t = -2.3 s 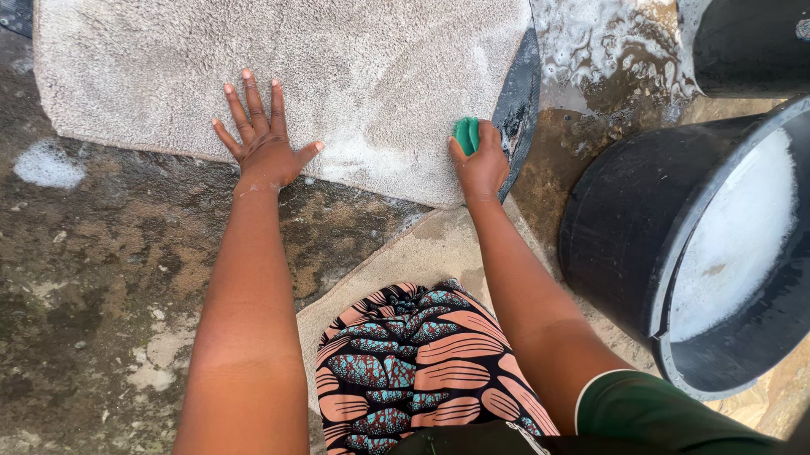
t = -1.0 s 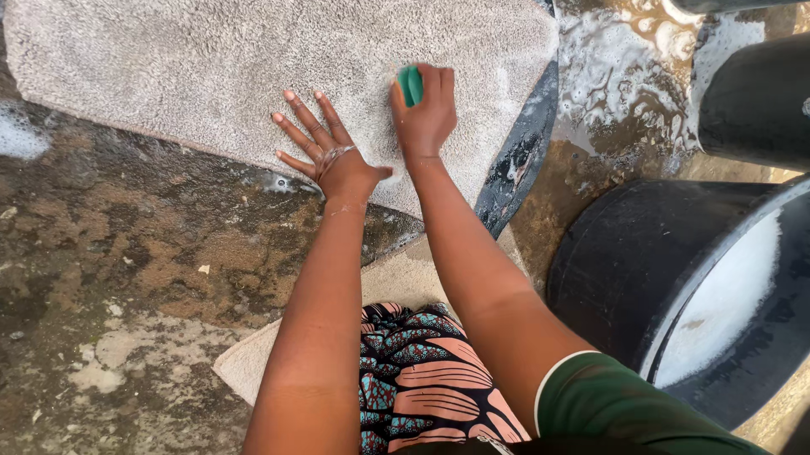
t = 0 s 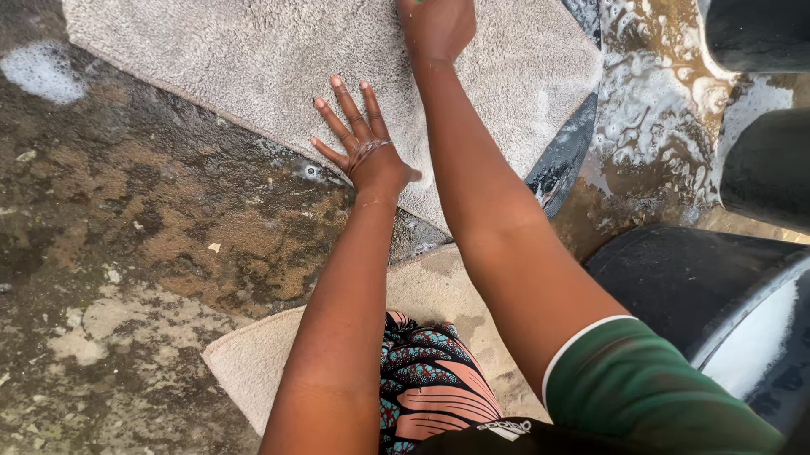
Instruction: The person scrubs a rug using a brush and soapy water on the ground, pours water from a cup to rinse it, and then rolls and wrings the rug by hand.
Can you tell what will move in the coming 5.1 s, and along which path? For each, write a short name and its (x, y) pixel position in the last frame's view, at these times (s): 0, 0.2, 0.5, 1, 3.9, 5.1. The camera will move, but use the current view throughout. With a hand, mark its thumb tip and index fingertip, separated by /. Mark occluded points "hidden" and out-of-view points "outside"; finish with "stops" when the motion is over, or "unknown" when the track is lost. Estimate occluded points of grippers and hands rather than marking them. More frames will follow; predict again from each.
green scrub brush: (436, 69) (431, 64) outside (348, 36) (500, 44) hidden
left hand: (425, 182)/(359, 88) (422, 180)/(360, 83) (419, 174)/(353, 82) (415, 175)/(348, 91) (428, 183)/(352, 98) (466, 252)/(470, 179)
right hand: (407, 3)/(428, 6) (415, 69)/(437, 50) outside (339, 49)/(355, 25) (473, 67)/(501, 58) unknown

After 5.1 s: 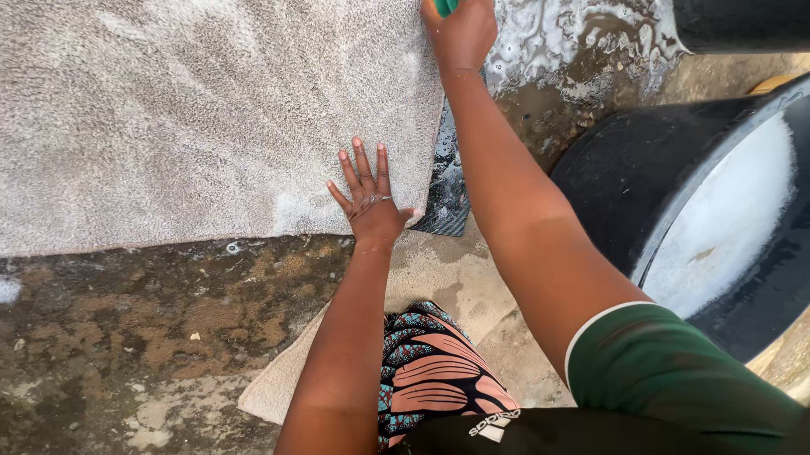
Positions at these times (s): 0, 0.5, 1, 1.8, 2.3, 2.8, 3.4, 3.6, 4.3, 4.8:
green scrub brush: hidden (416, 48) (32, 71) outside outside (273, 138) (225, 64) stops
white plastic cup: hidden hidden hidden hidden hidden hidden (675, 69) (675, 69) (686, 77) (618, 137)
left hand: (416, 213)/(378, 145) (277, 175)/(213, 126) (138, 154)/(6, 96) (116, 149)/(3, 99) (96, 148)/outside (220, 190)/(168, 163) (539, 302)/(530, 227) (628, 287)/(622, 227) (588, 246)/(580, 218) (581, 246)/(572, 218)

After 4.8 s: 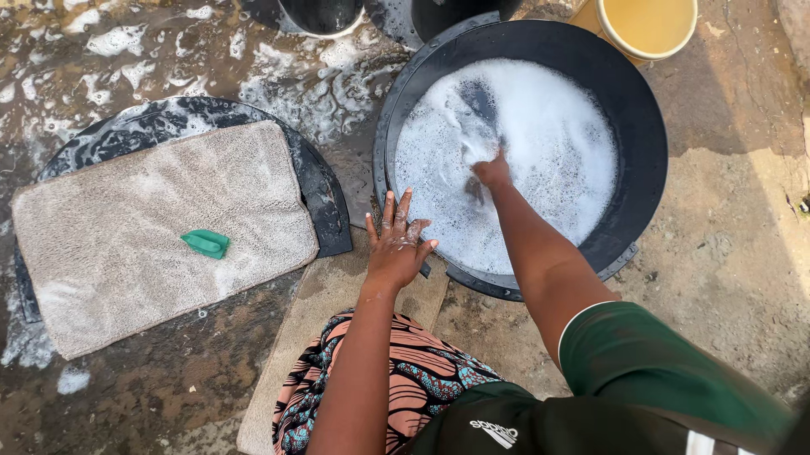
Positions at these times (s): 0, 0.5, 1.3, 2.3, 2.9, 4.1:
white plastic cup: (481, 147) (478, 151) (194, 216) (127, 220) (215, 132) (468, 151)
left hand: (437, 241)/(430, 225) (431, 238)/(419, 236) (161, 275)/(143, 268) (131, 263)/(95, 263) (90, 259)/(62, 256) (186, 279)/(166, 276)
right hand: (475, 165)/(501, 138) (488, 174)/(500, 152) (206, 225)/(229, 204) (135, 233)/(143, 193) (201, 152)/(229, 133) (189, 255)/(173, 223)

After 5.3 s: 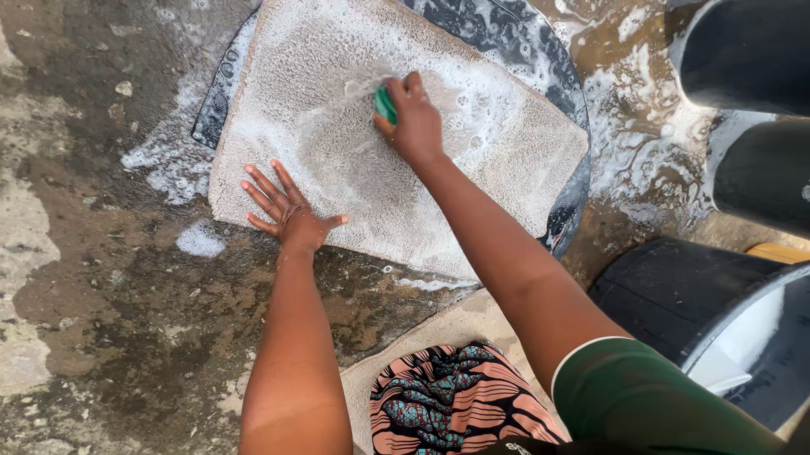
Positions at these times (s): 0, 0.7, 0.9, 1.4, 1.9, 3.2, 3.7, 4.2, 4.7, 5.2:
green scrub brush: (385, 105) (371, 71) (421, 59) (280, 70) (277, 87) (445, 61) (461, 93) (503, 157) (515, 180) (504, 144)
left hand: (348, 219)/(271, 164) (348, 223)/(275, 167) (349, 220)/(276, 165) (349, 218)/(279, 164) (349, 221)/(282, 166) (420, 154)/(385, 72) (432, 160)/(393, 74) (418, 161)/(380, 73) (359, 195)/(322, 171) (441, 204)/(433, 170)
right hand: (379, 123)/(387, 92) (362, 92)/(374, 60) (391, 72)/(416, 52) (286, 77)/(286, 35) (284, 94)/(276, 56) (437, 78)/(464, 51) (461, 104)/(486, 79) (483, 166)/(508, 150) (487, 179)/(518, 166) (486, 153)/(522, 130)

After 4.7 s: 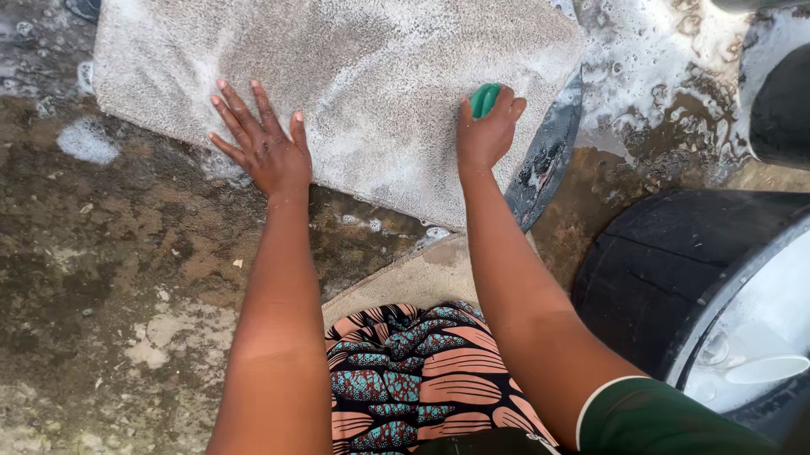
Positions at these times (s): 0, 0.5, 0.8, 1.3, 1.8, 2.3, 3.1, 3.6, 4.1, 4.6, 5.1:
green scrub brush: (486, 101) (468, 51) (469, 47) (461, 25) (458, 32) (460, 29) (460, 22) (461, 22) (464, 25) (463, 38) (442, 41)
left hand: (299, 111)/(254, 78) (396, 127)/(384, 83) (297, 17)/outside (263, 52)/outside outside/(35, 4) outside (393, 25)/outside (393, 23)/outside (384, 6)/outside outside (391, 121)/(383, 80)
right hand: (454, 102)/(488, 81) (449, 65)/(485, 27) (447, 62)/(489, 27) (441, 43)/(478, 4) (440, 48)/(478, 11) (443, 46)/(483, 8) (442, 41)/(481, 2) (443, 44)/(482, 1) (445, 46)/(485, 5) (444, 58)/(483, 21) (426, 55)/(463, 26)

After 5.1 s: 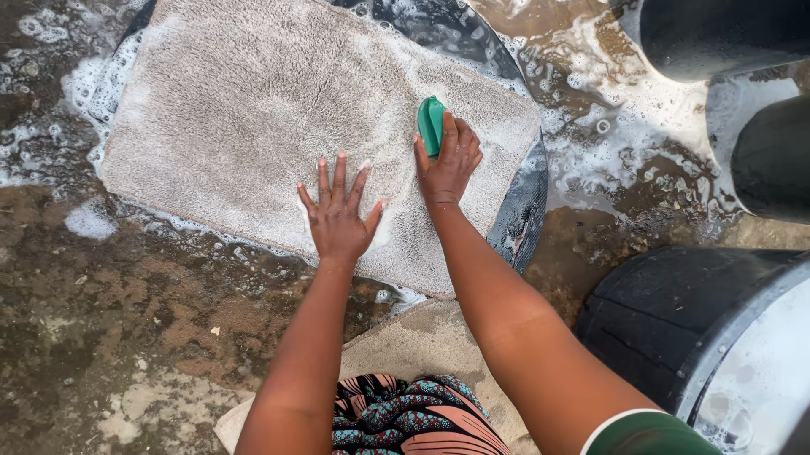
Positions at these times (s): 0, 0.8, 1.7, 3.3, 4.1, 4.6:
green scrub brush: (430, 125) (429, 108) (386, 78) hidden (481, 139) (518, 108)
left hand: (387, 200)/(377, 164) (367, 194)/(318, 167) (366, 192)/(314, 168) (365, 193)/(315, 166) (374, 194)/(324, 165) (378, 193)/(329, 164)
right hand: (417, 138)/(448, 112) (415, 129)/(426, 101) (365, 97)/(384, 77) unknown

